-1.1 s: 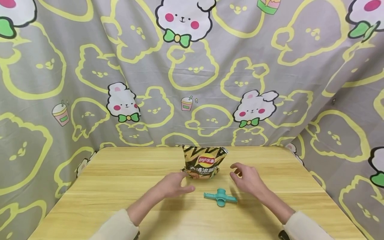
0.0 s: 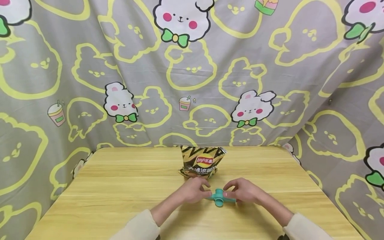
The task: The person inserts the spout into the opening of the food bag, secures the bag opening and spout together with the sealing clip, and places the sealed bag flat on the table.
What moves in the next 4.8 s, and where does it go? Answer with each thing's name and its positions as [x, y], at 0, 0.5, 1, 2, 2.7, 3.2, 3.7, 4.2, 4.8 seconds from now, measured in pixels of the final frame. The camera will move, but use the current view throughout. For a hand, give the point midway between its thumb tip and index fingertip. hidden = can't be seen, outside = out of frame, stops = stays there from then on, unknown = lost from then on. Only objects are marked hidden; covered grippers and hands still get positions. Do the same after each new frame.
teal pour spout: [219, 196] [219, 197] [219, 195] [218, 190] [215, 186] stops
teal sealing clip: [218, 198] [218, 198] [218, 197] [216, 192] [214, 188] stops
left hand: [211, 193] [211, 195] [209, 195] [208, 191] [207, 187] [208, 186] [206, 184] [205, 186] [204, 188]
right hand: [224, 195] [228, 202] [230, 202] [227, 198] [217, 187] [215, 185] [214, 185] [216, 186] [216, 189]

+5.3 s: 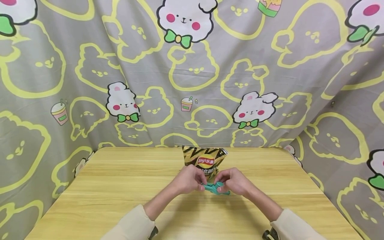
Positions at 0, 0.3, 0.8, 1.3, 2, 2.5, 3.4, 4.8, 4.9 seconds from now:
teal pour spout: [218, 187] [218, 186] [219, 185] [219, 184] [222, 185] [224, 185] [224, 182] [223, 177] [224, 175]
left hand: [205, 190] [205, 190] [206, 191] [204, 193] [202, 199] [204, 200] [212, 167] [212, 150] [212, 150]
right hand: [218, 190] [218, 190] [218, 187] [218, 185] [222, 185] [224, 186] [224, 183] [224, 178] [224, 176]

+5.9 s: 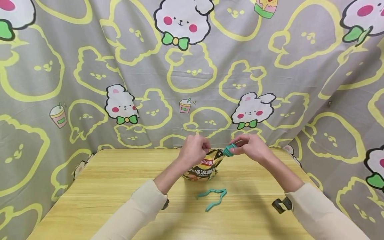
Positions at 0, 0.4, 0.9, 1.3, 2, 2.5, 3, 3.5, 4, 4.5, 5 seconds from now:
right hand: [231, 148] [229, 147] [227, 149] [226, 149] [225, 151] stops

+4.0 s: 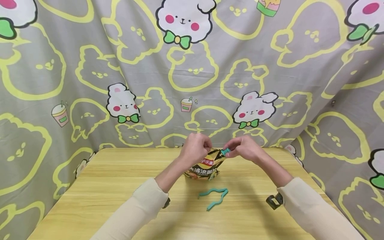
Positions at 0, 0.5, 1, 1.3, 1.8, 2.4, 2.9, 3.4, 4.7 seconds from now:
right hand: [225, 153] [225, 153] [225, 152] [225, 152] [227, 152] [232, 163] [230, 178] [225, 191] [224, 200]

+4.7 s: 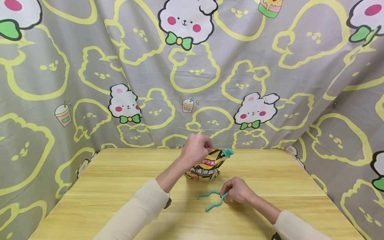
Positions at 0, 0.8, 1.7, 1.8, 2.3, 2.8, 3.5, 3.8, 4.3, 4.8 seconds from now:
teal sealing clip: [216, 198] [218, 195] [228, 184] [230, 182] [240, 174] [241, 165] [236, 161] [233, 161] [228, 158] [225, 155]
right hand: [225, 201] [227, 198] [239, 188] [241, 187] [251, 179] [251, 172] [246, 169] [243, 169] [238, 167] [234, 164]

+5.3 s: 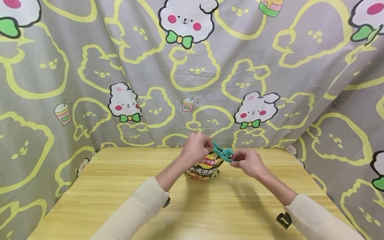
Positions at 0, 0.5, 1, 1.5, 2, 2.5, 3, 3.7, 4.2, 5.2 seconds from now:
left hand: [211, 149] [211, 149] [211, 148] [211, 149] [210, 149] [210, 149] [210, 149] [219, 151] stops

